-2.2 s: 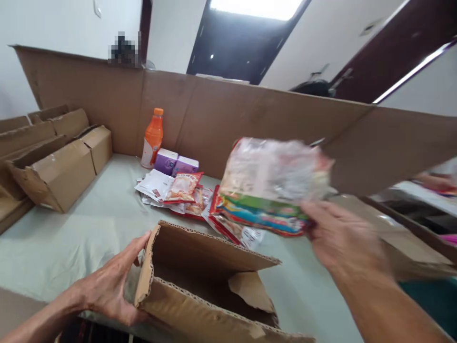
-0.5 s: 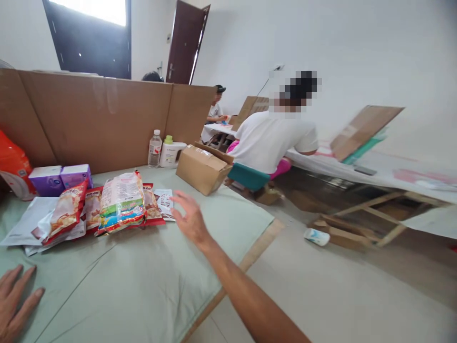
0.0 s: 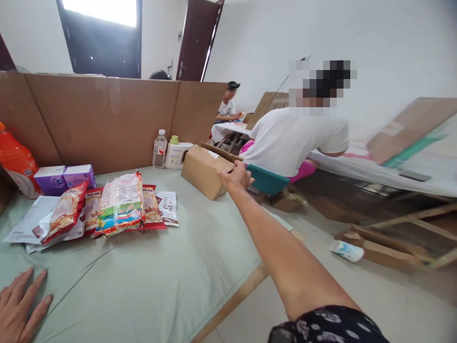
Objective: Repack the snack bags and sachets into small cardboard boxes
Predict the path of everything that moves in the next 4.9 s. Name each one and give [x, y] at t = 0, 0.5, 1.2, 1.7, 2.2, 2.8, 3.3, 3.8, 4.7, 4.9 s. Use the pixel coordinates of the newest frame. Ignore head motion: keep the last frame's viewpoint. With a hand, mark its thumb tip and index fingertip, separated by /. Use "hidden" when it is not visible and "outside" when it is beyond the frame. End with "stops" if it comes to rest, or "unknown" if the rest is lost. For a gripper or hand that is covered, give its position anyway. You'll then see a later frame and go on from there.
taped cardboard box with flaps: [207, 170] [213, 184] [218, 250] [145, 337] outside outside outside outside outside outside
bunch of white sachets: hidden hidden hidden outside outside outside [66, 333] [159, 170] [113, 246] [113, 246]
right hand: [223, 165]/[229, 168] [239, 188]/[247, 194] [282, 261]/[271, 251] outside/[221, 334] outside outside [95, 325]/[90, 338] [164, 185]/[173, 191] outside outside

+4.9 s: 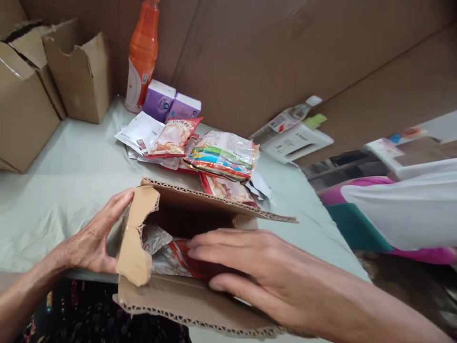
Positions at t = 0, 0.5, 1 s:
orange and clear sachet: [179, 259] [176, 262] [171, 253]
right hand: [204, 267]/[183, 267] [192, 270]/[174, 264] [187, 264]/[187, 273]

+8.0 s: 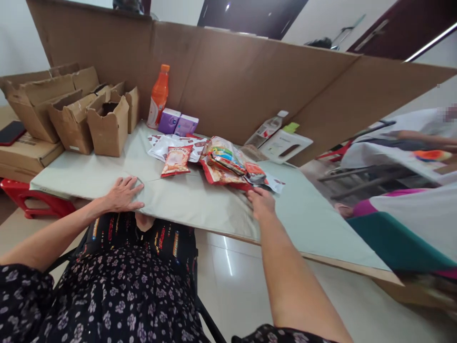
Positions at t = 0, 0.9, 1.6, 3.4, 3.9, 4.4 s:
taped cardboard box with flaps: [109, 124] [106, 127] [119, 140] hidden hidden [154, 158]
left hand: [142, 206]/[142, 187] [111, 149]/[113, 137] [110, 136]/[100, 141] unknown
right hand: [249, 184]/[249, 186] [255, 197]/[253, 197] [270, 192]/[267, 193] [238, 152]/[238, 150] [234, 146]/[239, 149] unknown

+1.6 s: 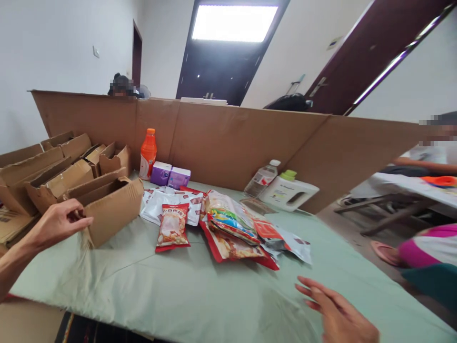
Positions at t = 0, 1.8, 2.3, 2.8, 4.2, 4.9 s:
taped cardboard box with flaps: [109, 206] hidden hidden [148, 228] [153, 231] [154, 230]
bunch of multicolored snack bags: [231, 216] [231, 216] [230, 212] hidden [140, 228] [143, 219]
right hand: [308, 284]/[303, 280] [247, 220]/[246, 216] [239, 210]/[247, 213] unknown

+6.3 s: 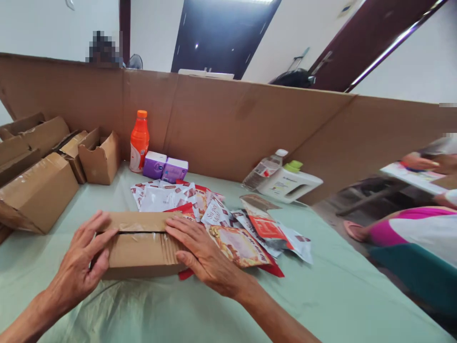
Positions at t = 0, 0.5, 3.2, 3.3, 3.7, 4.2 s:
taped cardboard box with flaps: [141, 245] [143, 244] [337, 212] stops
bunch of white sachets: [296, 244] [296, 244] [287, 223] [282, 224] [258, 225] hidden
orange and clear sachet: [266, 225] [266, 225] [266, 211] [267, 212] [214, 202] [210, 211]
right hand: [177, 251]/[162, 228] [171, 244]/[156, 219] [305, 218]/[301, 212] [289, 216]/[289, 212] [226, 203]/[224, 199] unknown

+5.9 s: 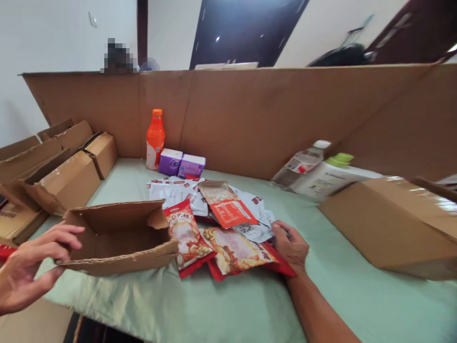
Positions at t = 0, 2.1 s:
left hand: [55, 263]/[62, 269] [83, 251]/[98, 253]

